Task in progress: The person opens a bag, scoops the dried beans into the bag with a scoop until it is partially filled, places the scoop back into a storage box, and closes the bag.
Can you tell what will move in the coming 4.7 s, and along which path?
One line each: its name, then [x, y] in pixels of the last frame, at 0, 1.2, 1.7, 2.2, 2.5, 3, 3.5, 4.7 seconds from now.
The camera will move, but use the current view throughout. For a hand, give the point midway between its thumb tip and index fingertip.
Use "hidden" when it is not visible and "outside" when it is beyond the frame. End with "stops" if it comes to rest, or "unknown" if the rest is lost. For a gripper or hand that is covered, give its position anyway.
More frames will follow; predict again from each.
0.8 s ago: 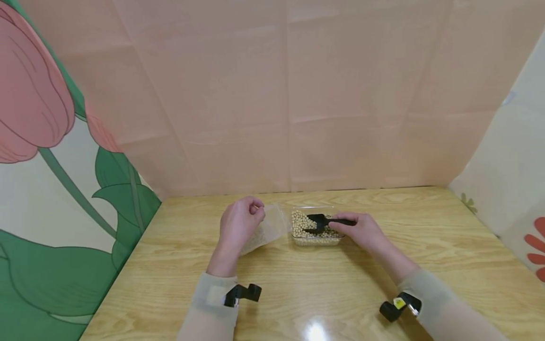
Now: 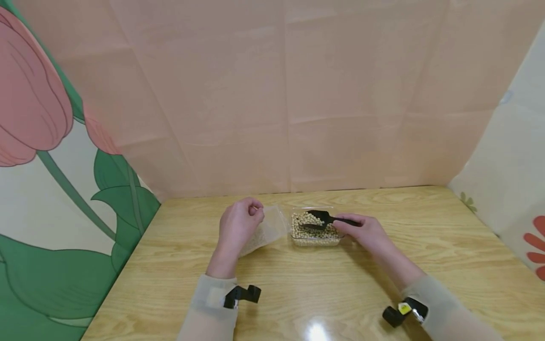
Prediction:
black plastic scoop: [324, 219] [318, 212] [301, 215] [292, 219] [291, 218] [293, 216] [316, 210] [330, 224]
right hand: [344, 219] [341, 213] [323, 215] [312, 217] [310, 217] [313, 215] [339, 210] [349, 222]

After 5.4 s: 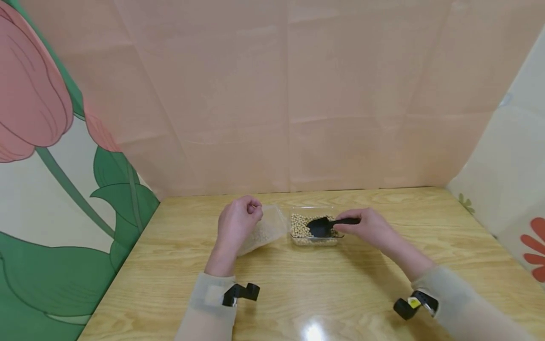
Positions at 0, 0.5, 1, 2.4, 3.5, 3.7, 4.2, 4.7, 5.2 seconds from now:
black plastic scoop: [325, 225] [321, 227] [320, 227] [326, 220] [311, 213] [304, 214] [294, 214] stops
right hand: [344, 225] [339, 227] [339, 226] [349, 222] [334, 213] [326, 213] [316, 214] [310, 215] [310, 214]

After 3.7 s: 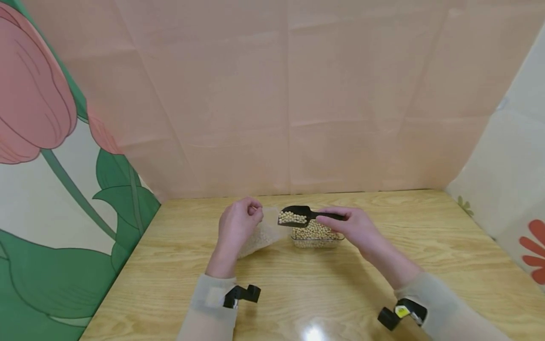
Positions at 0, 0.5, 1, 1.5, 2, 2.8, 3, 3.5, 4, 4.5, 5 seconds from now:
black plastic scoop: [304, 216] [294, 216] [291, 217] [291, 216] [311, 208] [341, 213] [344, 215] [342, 218] [336, 223] [333, 226] [330, 228]
right hand: [327, 215] [316, 215] [310, 217] [311, 215] [331, 208] [360, 212] [360, 212] [358, 214] [351, 219] [350, 222] [348, 227]

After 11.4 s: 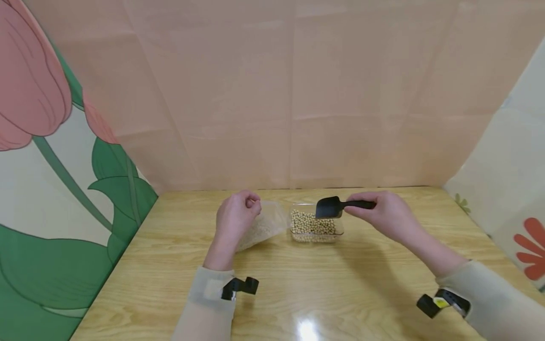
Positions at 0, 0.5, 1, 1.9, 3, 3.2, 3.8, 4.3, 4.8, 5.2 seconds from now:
black plastic scoop: [336, 207] [338, 209] [336, 211] [329, 216] [317, 220] [317, 221] [317, 219] [319, 217] [323, 212] [319, 209]
right hand: [356, 206] [357, 208] [353, 210] [347, 214] [335, 219] [334, 220] [336, 219] [340, 218] [346, 215] [343, 212]

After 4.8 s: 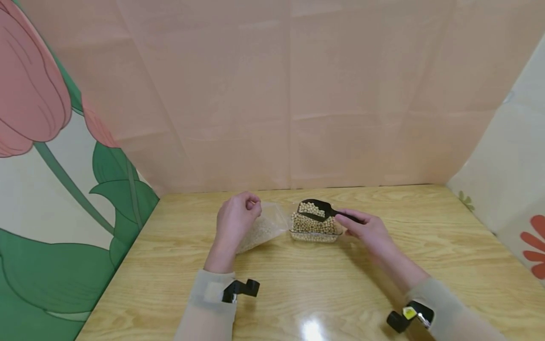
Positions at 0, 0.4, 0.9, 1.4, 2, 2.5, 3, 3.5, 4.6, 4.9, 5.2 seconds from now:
black plastic scoop: [324, 211] [319, 208] [301, 212] [292, 214] [288, 213] [299, 207] [327, 204] [338, 212] [336, 217] [335, 219] [332, 220]
right hand: [347, 213] [343, 211] [326, 211] [313, 215] [307, 214] [319, 209] [349, 205] [358, 210] [353, 212] [350, 215] [347, 217]

